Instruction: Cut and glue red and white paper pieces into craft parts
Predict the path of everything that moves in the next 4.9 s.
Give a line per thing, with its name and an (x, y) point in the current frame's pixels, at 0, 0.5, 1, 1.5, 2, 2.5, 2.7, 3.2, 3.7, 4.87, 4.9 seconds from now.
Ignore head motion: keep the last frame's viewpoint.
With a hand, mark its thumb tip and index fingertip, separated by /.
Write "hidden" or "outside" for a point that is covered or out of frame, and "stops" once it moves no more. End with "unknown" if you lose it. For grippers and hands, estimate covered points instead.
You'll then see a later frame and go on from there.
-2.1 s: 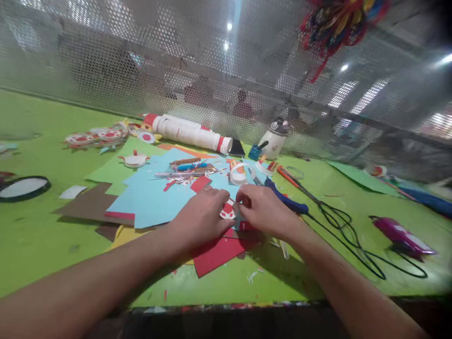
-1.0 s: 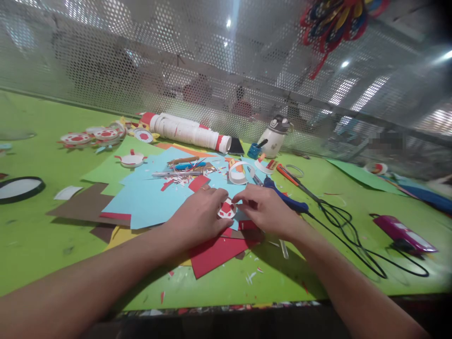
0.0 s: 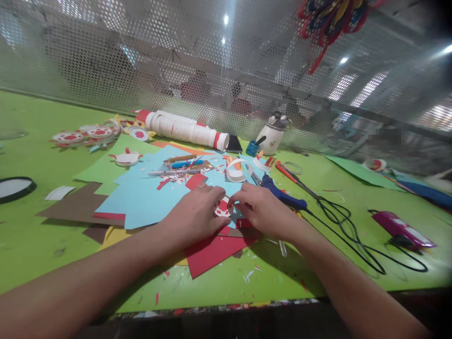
right hand: (241, 203)/(230, 210) (238, 200)/(234, 202) (235, 207)/(239, 210) (235, 208)/(238, 211) (237, 209)/(237, 212) (236, 202)/(245, 206) (235, 202)/(246, 206) (235, 205)/(244, 207) (235, 207)/(243, 208) stops

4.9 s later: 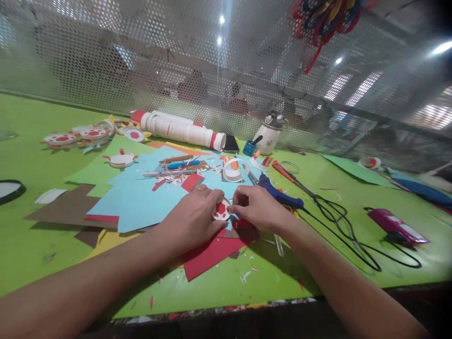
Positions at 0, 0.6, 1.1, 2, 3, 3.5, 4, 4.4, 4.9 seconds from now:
round white paper disc with red pattern: (222, 210) (221, 209) (221, 208) (223, 211) (222, 211) (219, 208) (219, 207) (219, 207) (221, 200)
left hand: (223, 218)/(220, 208) (222, 217)/(219, 210) (225, 217)/(223, 202) (222, 219)/(227, 199) (221, 219)/(223, 202) (223, 214)/(224, 191) (224, 215)/(219, 187) (224, 214)/(223, 185) (224, 207)/(224, 171)
right hand: (232, 208)/(237, 209) (236, 197)/(239, 199) (258, 173)/(265, 177) (233, 208)/(227, 198) (250, 184)/(241, 181) (244, 180)/(250, 188) (255, 173)/(248, 187) (249, 179)/(243, 173) (249, 181)/(242, 183)

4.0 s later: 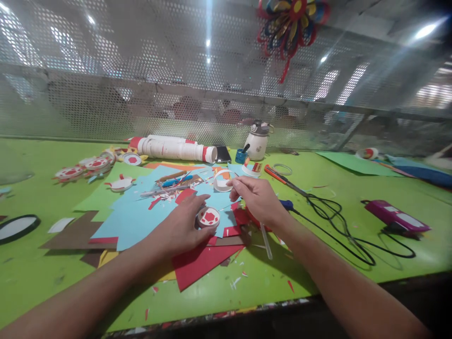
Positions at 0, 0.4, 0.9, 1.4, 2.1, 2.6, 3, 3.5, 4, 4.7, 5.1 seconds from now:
round white paper disc with red pattern: (209, 218) (209, 218) (208, 212) (209, 210) (197, 196) (199, 198) (199, 200) (203, 201) stops
blue hot glue gun: (286, 204) (286, 204) (286, 204) (286, 204) (259, 197) (259, 197) (286, 172) (253, 197) (251, 200) stops
left hand: (213, 225)/(209, 199) (213, 225)/(211, 197) (212, 218)/(209, 185) (212, 217)/(208, 184) (201, 202)/(191, 169) (202, 205)/(194, 170) (202, 207)/(195, 172) (204, 211)/(202, 176) (206, 212)/(204, 178) (205, 213)/(204, 180) (205, 213)/(204, 182)
right hand: (235, 183)/(231, 197) (233, 189)/(227, 184) (231, 191)/(225, 193) (235, 188)/(228, 186) (272, 206)/(262, 200) (274, 206)/(263, 200) (283, 182)/(272, 179) (254, 205)/(253, 220) (250, 207)/(252, 221) (250, 207)/(254, 222) (249, 205)/(248, 216)

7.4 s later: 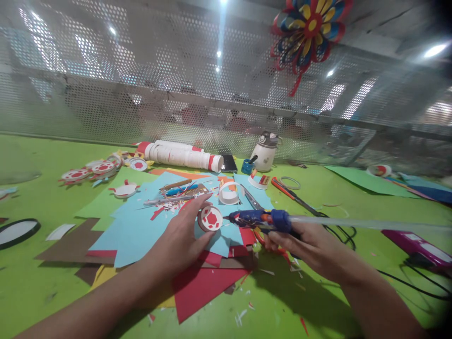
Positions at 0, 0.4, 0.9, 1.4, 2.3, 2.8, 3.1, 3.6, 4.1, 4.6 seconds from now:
round white paper disc with red pattern: (210, 219) (213, 223) (217, 225) (215, 230) stops
blue hot glue gun: (266, 222) (271, 203) (289, 228) stops
left hand: (211, 230)/(210, 196) (215, 233)/(216, 201) (215, 235)/(216, 195) (218, 241)/(219, 201) (218, 238)/(219, 202) (217, 239)/(219, 201) (216, 240)/(220, 203) stops
right hand: (267, 234)/(270, 248) (274, 215)/(268, 204) (271, 208)/(268, 213) (223, 225)/(225, 228) (226, 221)/(226, 227) (229, 222)/(231, 231) (233, 224)/(232, 232) (231, 225)/(231, 235) stops

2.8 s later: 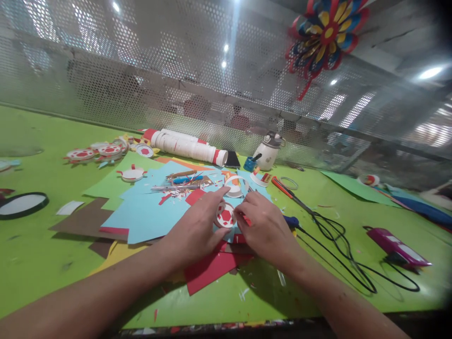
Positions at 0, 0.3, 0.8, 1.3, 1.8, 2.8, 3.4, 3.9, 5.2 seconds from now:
right hand: (237, 211)/(237, 220) (240, 213)/(238, 221) (238, 214)/(237, 223) (237, 215)/(235, 224) (235, 215)/(235, 224) (241, 211)/(239, 216) (251, 206)/(237, 206) (241, 213)/(229, 207) (231, 221)/(220, 204)

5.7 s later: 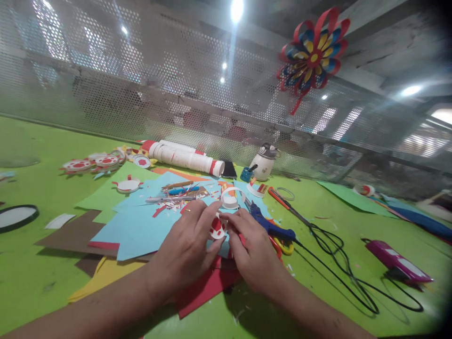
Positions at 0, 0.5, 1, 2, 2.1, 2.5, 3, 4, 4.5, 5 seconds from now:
left hand: (216, 233)/(223, 205) (216, 230)/(222, 203) (214, 229)/(225, 208) (214, 227)/(220, 205) (215, 227)/(219, 204) (215, 228)/(218, 198) (217, 232)/(222, 201) (218, 234)/(224, 196) stops
right hand: (230, 227)/(217, 224) (231, 229)/(219, 227) (225, 238)/(214, 220) (225, 241)/(212, 214) (224, 239)/(213, 214) (231, 235)/(216, 215) (234, 237)/(216, 218) (235, 234)/(218, 221) (235, 234)/(218, 226) (238, 227)/(222, 216)

